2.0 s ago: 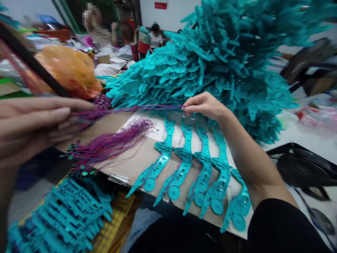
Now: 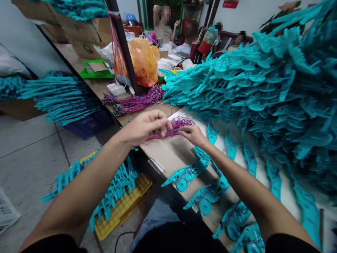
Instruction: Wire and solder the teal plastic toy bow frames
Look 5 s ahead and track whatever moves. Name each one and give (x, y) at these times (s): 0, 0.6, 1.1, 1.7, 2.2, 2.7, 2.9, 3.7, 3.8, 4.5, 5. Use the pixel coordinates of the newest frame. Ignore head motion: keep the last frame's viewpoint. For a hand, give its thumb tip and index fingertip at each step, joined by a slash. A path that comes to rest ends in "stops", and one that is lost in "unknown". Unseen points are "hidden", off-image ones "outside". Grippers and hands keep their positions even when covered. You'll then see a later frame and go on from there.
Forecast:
red and blue wire harness: hidden (171, 94) (181, 74) (173, 87) (182, 109) (180, 103) (184, 101) (173, 92) (172, 102) (175, 96) (178, 93)
left hand: (170, 117)/(166, 123) (167, 80)/(160, 85) (171, 45)/(165, 51) (181, 41)/(172, 50) (181, 110)/(178, 113) (180, 101)/(177, 104) (184, 98)/(181, 100) (168, 94)/(164, 97) (168, 100)/(164, 103) (168, 92)/(167, 94) (170, 82)/(169, 88)
right hand: (178, 131)/(177, 132) (183, 92)/(184, 99) (194, 84)/(194, 91) (182, 104)/(182, 108) (186, 107)/(186, 109) (195, 112)/(193, 113) (189, 117)/(189, 119) (198, 99)/(193, 108) (195, 100)/(194, 113) (192, 89)/(193, 100) (190, 91)/(190, 101)

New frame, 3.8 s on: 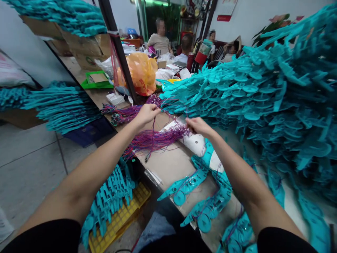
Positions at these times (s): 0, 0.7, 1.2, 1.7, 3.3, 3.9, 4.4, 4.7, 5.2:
red and blue wire harness: (167, 112) (170, 106) (172, 105) (166, 88) (212, 160) outside (310, 251) hidden hidden
left hand: (162, 111)/(159, 114) (162, 104)/(162, 105) (161, 96)/(161, 103) (145, 70)/(154, 81) unknown
right hand: (189, 111)/(189, 123) (185, 100)/(187, 111) (183, 103)/(185, 112) (187, 105)/(188, 112) (323, 192)/(304, 181) (322, 229)/(308, 224) (306, 205)/(302, 200) (238, 166)/(232, 164) (166, 136)/(160, 134)

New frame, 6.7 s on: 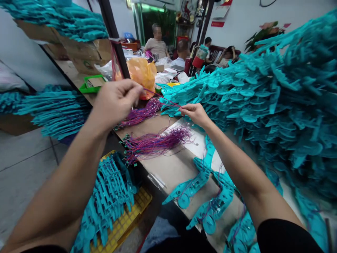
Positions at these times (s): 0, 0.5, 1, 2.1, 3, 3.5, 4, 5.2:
red and blue wire harness: (160, 98) (173, 105) (178, 104) (251, 84) hidden hidden hidden (242, 76)
red and blue wire harness: hidden hidden hidden hidden hidden (147, 133) (156, 108) (177, 77)
left hand: (144, 91)/(147, 101) (159, 113)/(158, 121) (156, 97)/(156, 104) (213, 80)/(212, 79) (139, 152)/(139, 149) (138, 136)/(136, 137) (145, 102)/(146, 98) (156, 72)/(161, 63)
right hand: (178, 111)/(176, 112) (184, 116)/(185, 120) (193, 106)/(193, 110) (289, 111)/(279, 109) (165, 140)/(162, 141) (160, 133)/(156, 132) (166, 119)/(166, 121) (199, 97)/(196, 100)

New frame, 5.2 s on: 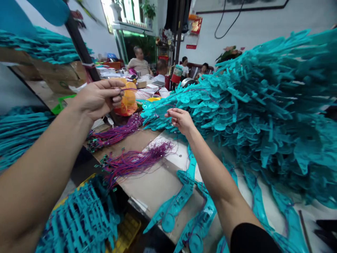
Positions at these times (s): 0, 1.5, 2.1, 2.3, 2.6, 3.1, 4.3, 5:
red and blue wire harness: (142, 95) (195, 117) (194, 119) (194, 120) (193, 120) (189, 120) (194, 124) (194, 122)
left hand: (120, 92)/(121, 85) (194, 128)/(191, 131) (195, 123)/(191, 126) (196, 123)/(192, 126) (196, 123)/(193, 125) (176, 124)/(174, 126) (192, 122)/(190, 124) (188, 121)/(187, 122)
right hand: (166, 111)/(166, 113) (199, 115)/(199, 115) (196, 125)/(195, 121) (196, 126)/(193, 121) (198, 127)/(193, 121) (209, 117)/(206, 116) (196, 116)/(195, 121) (198, 130)/(197, 124)

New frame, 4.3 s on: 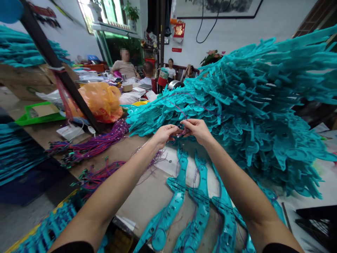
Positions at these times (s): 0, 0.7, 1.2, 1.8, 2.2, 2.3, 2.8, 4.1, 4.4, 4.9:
left hand: (178, 126)/(176, 128) (173, 125)/(173, 126) (171, 122)/(170, 124) (171, 124)/(172, 126) (173, 126)/(173, 128) (173, 126)/(172, 129) (183, 139)/(178, 131) (177, 132)/(171, 125) (177, 134)/(174, 126) (160, 124)/(160, 125)
right hand: (181, 120)/(181, 125) (185, 133)/(183, 127) (186, 134)/(183, 134) (182, 135)/(180, 133) (182, 136)/(181, 136) (182, 137)/(181, 137) (183, 134)/(185, 133) (177, 134)/(176, 136) (179, 132)/(173, 130) (193, 129)/(188, 127)

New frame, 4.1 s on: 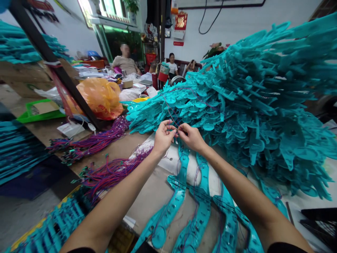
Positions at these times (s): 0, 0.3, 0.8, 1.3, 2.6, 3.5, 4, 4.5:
red and blue wire harness: (175, 122) (176, 121) (175, 124) (179, 127) (155, 150) (126, 120) (118, 125) (123, 129)
left hand: (178, 129)/(172, 122) (179, 132)/(175, 123) (161, 120)/(161, 122) (163, 126)/(162, 129) (114, 154)/(123, 148) (121, 116)/(122, 120) (80, 115)/(84, 123) (92, 123)/(96, 126)
right hand: (178, 132)/(177, 133) (180, 129)/(175, 127) (195, 126)/(190, 124) (200, 122)/(198, 117) (178, 144)/(179, 145) (157, 153)/(161, 127) (141, 137)/(146, 143) (149, 135)/(152, 135)

